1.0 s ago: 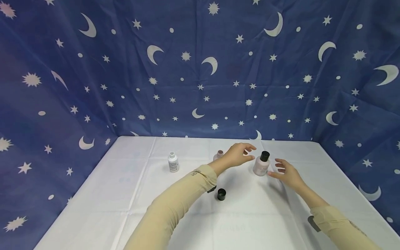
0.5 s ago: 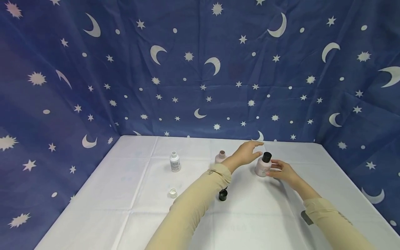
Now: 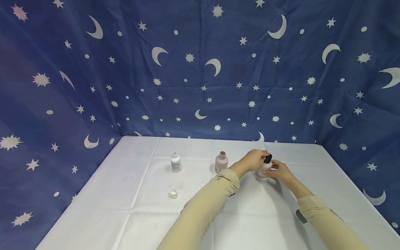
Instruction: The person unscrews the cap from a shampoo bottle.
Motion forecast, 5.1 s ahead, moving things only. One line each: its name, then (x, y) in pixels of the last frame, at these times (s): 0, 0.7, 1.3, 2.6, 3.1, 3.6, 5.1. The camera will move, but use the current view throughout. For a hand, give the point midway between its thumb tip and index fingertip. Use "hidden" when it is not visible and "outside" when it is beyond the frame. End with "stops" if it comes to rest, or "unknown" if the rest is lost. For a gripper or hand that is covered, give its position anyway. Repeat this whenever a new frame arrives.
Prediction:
large pale pink shampoo bottle: (264, 169) (265, 170) (263, 168) (250, 170) (241, 179) (230, 190) (226, 175)
black screw cap: (267, 158) (269, 158) (267, 156) (248, 154) (234, 163) (226, 172) (222, 158)
left hand: (267, 156) (269, 157) (267, 156) (248, 156) (234, 162) (228, 168) (226, 158)
right hand: (265, 166) (264, 166) (262, 164) (248, 166) (237, 174) (228, 182) (223, 169)

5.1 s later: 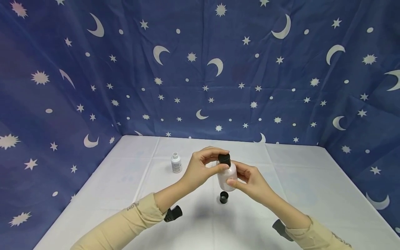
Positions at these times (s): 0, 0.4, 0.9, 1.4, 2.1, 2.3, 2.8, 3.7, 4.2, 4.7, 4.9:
left hand: (228, 160) (228, 157) (227, 161) (226, 165) (220, 156) (221, 158) (221, 165) (225, 160) (219, 156) (220, 164) (220, 165)

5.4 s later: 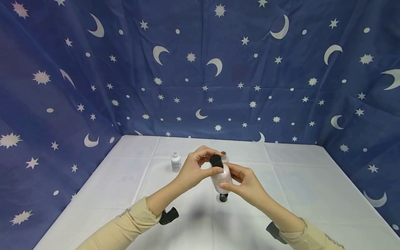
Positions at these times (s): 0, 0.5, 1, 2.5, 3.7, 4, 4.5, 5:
left hand: (222, 163) (223, 161) (217, 156) (225, 163) (221, 162) (223, 159) (216, 141) (222, 151)

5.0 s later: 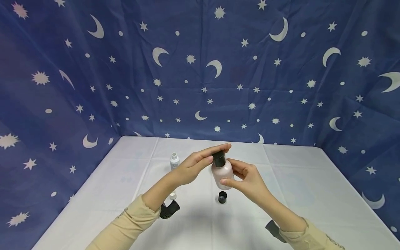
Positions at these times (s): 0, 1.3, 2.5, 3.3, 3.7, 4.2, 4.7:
black screw cap: (219, 159) (217, 153) (218, 153) (217, 153) (216, 150) stops
left hand: (221, 152) (215, 145) (217, 146) (219, 151) stops

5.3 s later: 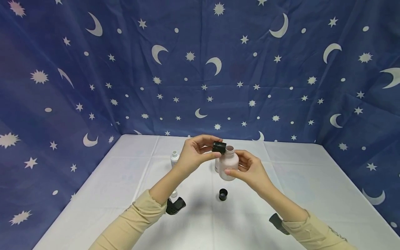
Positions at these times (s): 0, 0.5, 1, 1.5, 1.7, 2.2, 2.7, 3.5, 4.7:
large pale pink shampoo bottle: (229, 165) (232, 164) (236, 164) (242, 164) (245, 164) (250, 162) (256, 161) (262, 162) (263, 164)
black screw cap: (219, 147) (218, 148) (220, 152) (225, 157) (227, 161) (233, 171) (245, 179) (261, 190) (270, 199)
left hand: (220, 147) (221, 148) (223, 153) (227, 158) (228, 162) (234, 172) (246, 180) (262, 192) (270, 201)
right hand: (226, 163) (229, 161) (234, 161) (240, 161) (242, 161) (248, 159) (255, 158) (262, 159) (263, 162)

